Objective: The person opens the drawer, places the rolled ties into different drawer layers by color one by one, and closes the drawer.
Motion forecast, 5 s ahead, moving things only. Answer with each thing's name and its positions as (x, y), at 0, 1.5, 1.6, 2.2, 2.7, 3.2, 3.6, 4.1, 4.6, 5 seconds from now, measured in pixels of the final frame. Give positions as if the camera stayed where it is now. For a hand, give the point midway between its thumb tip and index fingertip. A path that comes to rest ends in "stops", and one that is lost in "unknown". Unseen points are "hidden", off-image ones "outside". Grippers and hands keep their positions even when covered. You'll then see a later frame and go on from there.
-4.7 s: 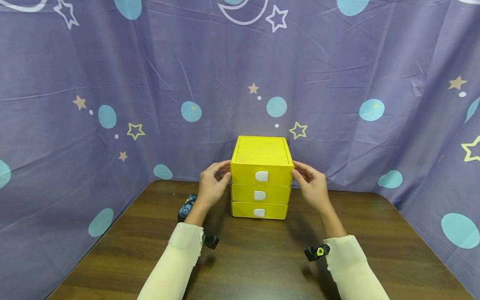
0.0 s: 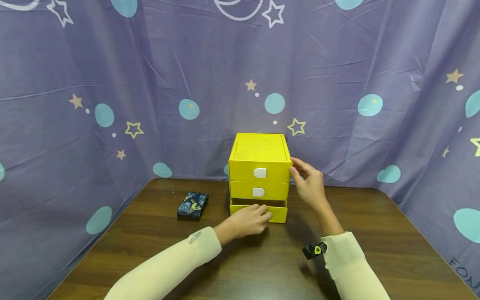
yellow drawer with white handle: (258, 212) (258, 219) (259, 219) (259, 220) (259, 222) (259, 223) (259, 224) (259, 225) stops
left hand: (258, 220) (258, 232) (258, 233) (258, 235) (258, 237) (259, 240) (259, 244) (260, 247) (260, 250) (260, 253)

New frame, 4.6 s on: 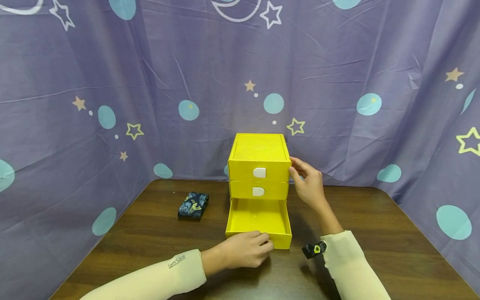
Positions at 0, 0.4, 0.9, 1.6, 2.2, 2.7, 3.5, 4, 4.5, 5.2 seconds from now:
left hand: (260, 250) (260, 253) (260, 255) (261, 260) (262, 262) (262, 264) (249, 243) (233, 225) (212, 215) (198, 209)

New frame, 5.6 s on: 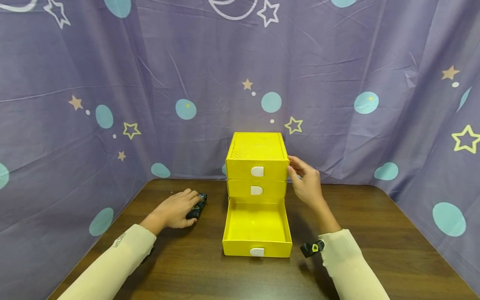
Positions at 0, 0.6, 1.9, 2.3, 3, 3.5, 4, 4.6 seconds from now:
rolled dark blue floral tie: (197, 207) (197, 207) (201, 197) (200, 192) (217, 193) (234, 195) (250, 199) (257, 208)
left hand: (194, 210) (192, 210) (192, 197) (193, 194) (209, 198) (224, 201) (239, 204) (248, 211)

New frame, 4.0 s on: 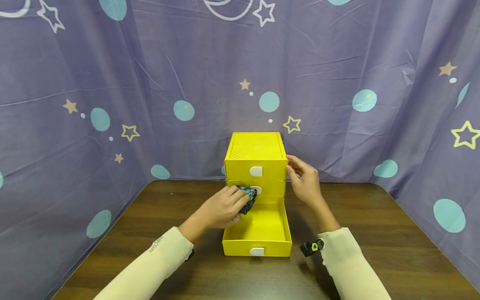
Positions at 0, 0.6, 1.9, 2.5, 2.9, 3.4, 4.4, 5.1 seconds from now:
rolled dark blue floral tie: (247, 199) (254, 208) (259, 218) (259, 219) (255, 216) stops
left hand: (238, 204) (247, 211) (254, 219) (258, 224) (257, 223) (255, 223) (262, 255) (260, 262)

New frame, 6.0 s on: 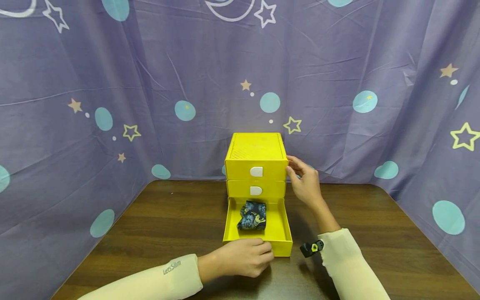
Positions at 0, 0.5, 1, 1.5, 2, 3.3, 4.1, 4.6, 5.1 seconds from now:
yellow drawer with white handle: (257, 229) (257, 229) (257, 228) (257, 225) (257, 225) (256, 221) (256, 218) (256, 215) (256, 213)
left hand: (258, 259) (258, 258) (258, 255) (258, 250) (258, 248) (257, 238) (257, 231) (256, 226) (256, 221)

